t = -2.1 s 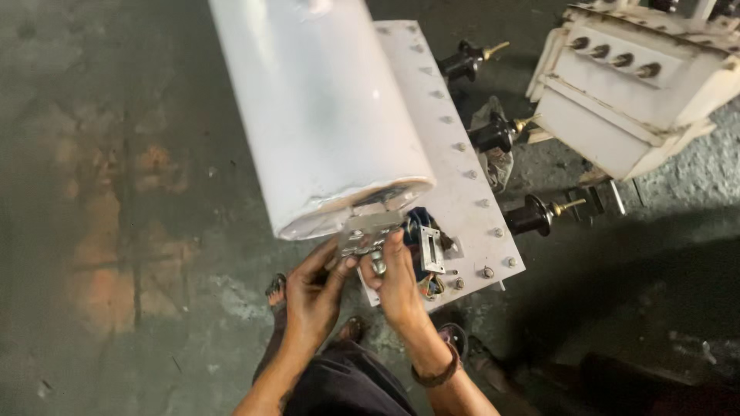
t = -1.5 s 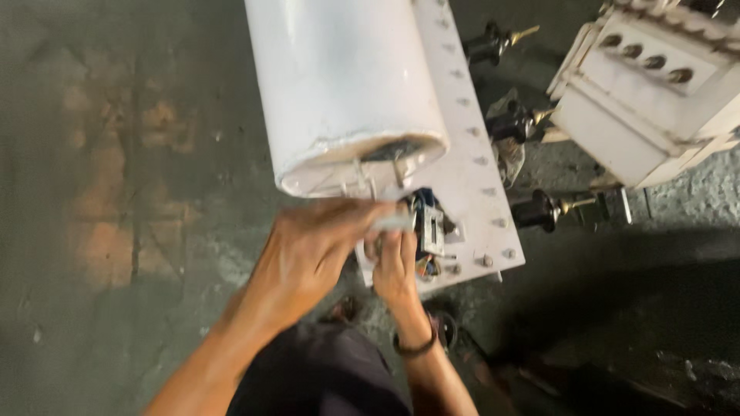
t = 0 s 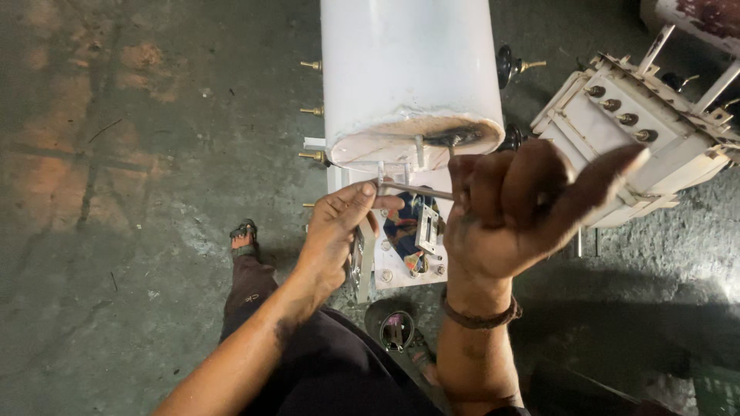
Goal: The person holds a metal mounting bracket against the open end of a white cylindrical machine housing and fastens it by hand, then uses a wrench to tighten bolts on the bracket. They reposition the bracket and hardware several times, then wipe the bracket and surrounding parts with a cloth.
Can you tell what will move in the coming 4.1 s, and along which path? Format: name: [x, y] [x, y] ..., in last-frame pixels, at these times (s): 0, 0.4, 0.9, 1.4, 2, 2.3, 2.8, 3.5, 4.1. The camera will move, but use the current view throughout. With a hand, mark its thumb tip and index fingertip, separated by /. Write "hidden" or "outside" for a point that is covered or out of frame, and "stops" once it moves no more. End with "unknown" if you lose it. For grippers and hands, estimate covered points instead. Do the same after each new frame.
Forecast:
slotted rectangular metal bracket: [362, 263] [365, 251] hidden hidden [326, 246] [347, 218] [357, 173] [372, 157] [371, 168]
steel ring wrench: [486, 201] [465, 180] [377, 192] [386, 201] [425, 264] [347, 264] [343, 222] [352, 205] [360, 217]
left hand: [369, 189]/[388, 195] [372, 179]/[391, 181] [351, 183]/[369, 199] [355, 174]/[368, 185] [329, 232]/[330, 195] [361, 215]/[366, 196] [374, 171]/[386, 162] [373, 153]/[388, 154] [375, 162]/[385, 157]
right hand: [577, 201]/[632, 147] [549, 181]/[563, 121] [329, 237]/[331, 267] [344, 254]/[343, 284] [405, 229]/[400, 247] [356, 241]/[339, 227] [353, 192]/[342, 178] [366, 183]/[349, 165] [370, 192]/[348, 183]

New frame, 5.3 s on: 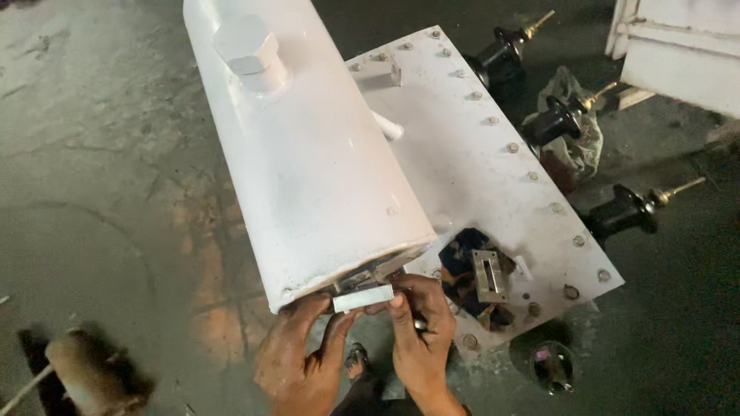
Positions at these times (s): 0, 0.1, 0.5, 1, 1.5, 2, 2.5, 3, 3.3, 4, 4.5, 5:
slotted rectangular metal bracket: [363, 298] [369, 304] [365, 296] [361, 308] [353, 281] [353, 282] [355, 284] [348, 267] [349, 274] [359, 289] [376, 278] [372, 292]
steel ring wrench: [420, 327] [422, 327] [410, 286] [416, 345] [369, 333] [383, 312] [365, 323] [374, 297] [383, 301] hidden hidden [409, 304]
left hand: [347, 315]/[320, 300] [350, 318]/[323, 301] [346, 309]/[321, 291] [340, 312]/[336, 293] [340, 309]/[349, 291] [335, 302]/[340, 280] [337, 310]/[342, 290] [344, 285]/[335, 280] [339, 295]/[336, 266] [349, 300]/[325, 267] [362, 302]/[350, 283] [363, 312]/[336, 285]
right hand: [399, 299]/[399, 289] [401, 296]/[399, 293] [396, 293]/[396, 268] [453, 269]/[437, 285] [411, 291]/[378, 262] [390, 281]/[375, 259] [398, 289]/[372, 253] [392, 269]/[377, 233] [404, 264]/[370, 251] unknown

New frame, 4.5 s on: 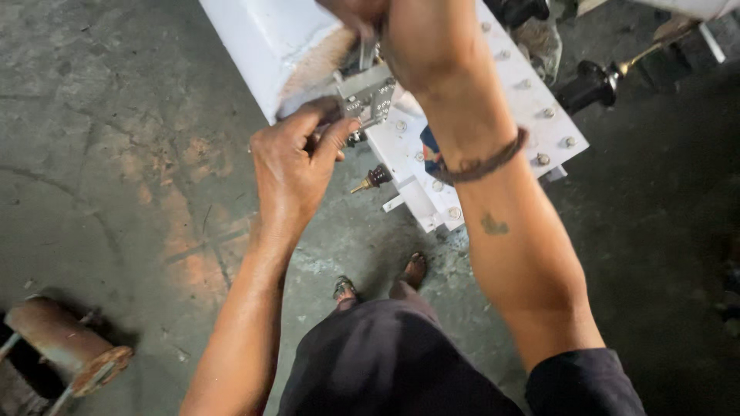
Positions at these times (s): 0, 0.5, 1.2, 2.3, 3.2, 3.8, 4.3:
slotted rectangular metal bracket: [367, 97] [366, 93] [360, 111] [376, 119] [308, 111] [257, 106] [250, 126]
steel ring wrench: hidden [422, 7] [353, 176] [337, 220] [314, 169] [327, 163] [313, 171]
left hand: [354, 124]/[339, 109] [359, 119]/[328, 88] [348, 104]/[344, 73] [393, 102]/[373, 58] [294, 102]/[277, 76] [227, 107]/[201, 65] [196, 99]/[181, 47]

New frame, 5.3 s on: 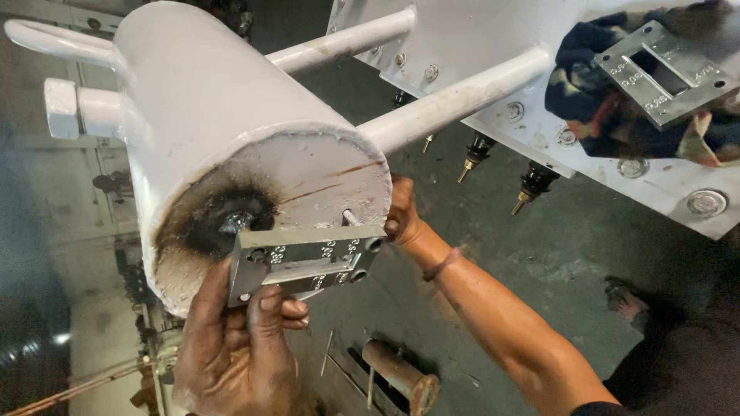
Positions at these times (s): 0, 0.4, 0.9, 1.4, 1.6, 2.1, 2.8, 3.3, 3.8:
slotted rectangular metal bracket: [305, 261] [317, 257] [323, 243] [326, 230] [353, 203] [305, 217] [460, 278] [544, 311] [453, 297]
steel ring wrench: [412, 238] [411, 235] [561, 272] [659, 210] [667, 194] [702, 132] outside outside hidden
left hand: [265, 297]/[233, 260] [291, 282]/[242, 245] [314, 255]/[267, 218] [325, 244]/[285, 203] [364, 248]/[339, 199] [324, 237]/[265, 212] [389, 226]/[356, 159] [448, 231]/[520, 229] [329, 193]/[390, 146]
right hand: [372, 231]/[359, 212] [402, 225]/[418, 227] [555, 258]/[560, 290] [651, 192]/[664, 243] [661, 172]/[677, 227] [668, 106]/[691, 157] [739, 110]/outside unknown

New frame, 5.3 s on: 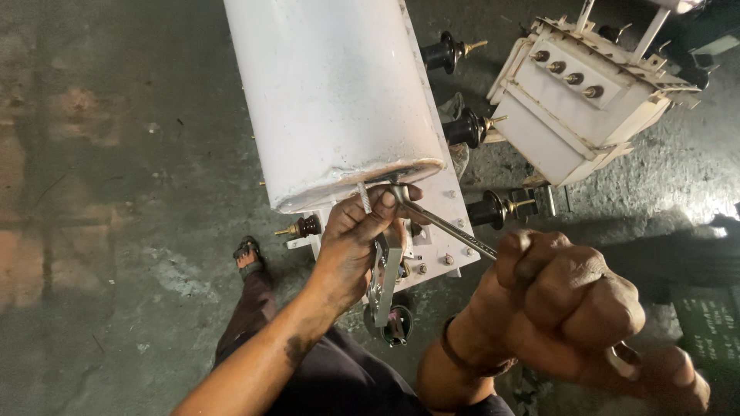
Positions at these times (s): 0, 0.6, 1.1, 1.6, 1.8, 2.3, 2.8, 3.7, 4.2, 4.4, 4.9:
slotted rectangular metal bracket: [385, 277] [382, 271] [354, 272] [346, 224] [340, 212] [331, 198] [325, 194] [317, 196] [318, 200] [315, 205] [296, 214]
steel ring wrench: [503, 261] [490, 256] [447, 273] [334, 276] [308, 280] [290, 268] [285, 271] [287, 264] [290, 253] [292, 251] [282, 251]
left hand: [388, 198]/[418, 204] [385, 192]/[410, 191] [361, 265]/[367, 234] [360, 237]/[369, 219] [355, 219]/[360, 211] [350, 207]/[351, 205] [336, 198]/[339, 196] [325, 200]/[341, 187] [338, 216]/[340, 194] [342, 224]/[341, 197] [295, 246]/[303, 223]
right hand: [646, 356]/[570, 316] [605, 337]/[553, 331] [469, 245]/[453, 260] [340, 242]/[320, 242] [325, 231]/[302, 229] [316, 220]/[295, 212] [312, 222]/[292, 209] [302, 225]/[291, 211] [303, 220]/[289, 206] [306, 219]/[292, 203] [298, 220]/[286, 204]

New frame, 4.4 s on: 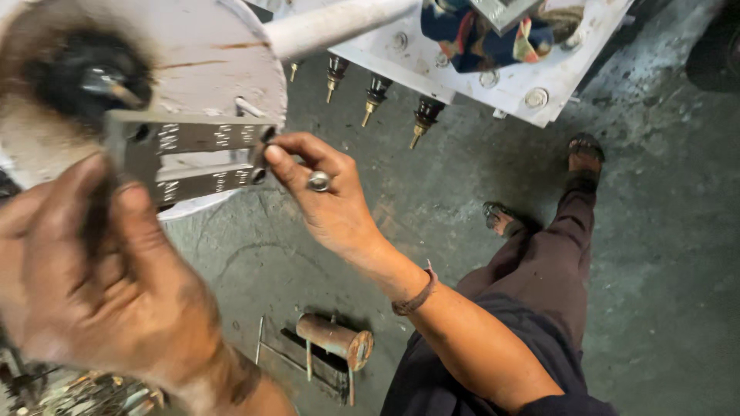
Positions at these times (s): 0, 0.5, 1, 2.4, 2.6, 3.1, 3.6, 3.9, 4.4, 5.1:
slotted rectangular metal bracket: [194, 159] [211, 180] [196, 159] [189, 138] [194, 140] [184, 144] [188, 134] [166, 123] [172, 119] [178, 147]
steel ring wrench: [318, 185] [316, 193] [314, 182] [306, 164] [311, 165] [307, 171] [283, 174] [269, 142] [276, 144] [318, 144]
left hand: [132, 180]/[102, 156] [167, 236]/[141, 212] [134, 202]/[101, 173] [136, 164]/[101, 153] [128, 166]/[104, 154] [121, 166]/[100, 156] [144, 154]/[90, 135] [156, 131]/[104, 131] [185, 128]/[126, 122] [160, 167]/[108, 158]
right hand: [271, 156]/[263, 152] [274, 162]/[266, 156] [270, 151]/[260, 145] [259, 138]/[254, 136] [265, 141]/[254, 141] [260, 145]/[250, 149] [222, 137]/[236, 107] [186, 108]/[201, 94] [199, 109]/[212, 87] [248, 105]/[241, 99]

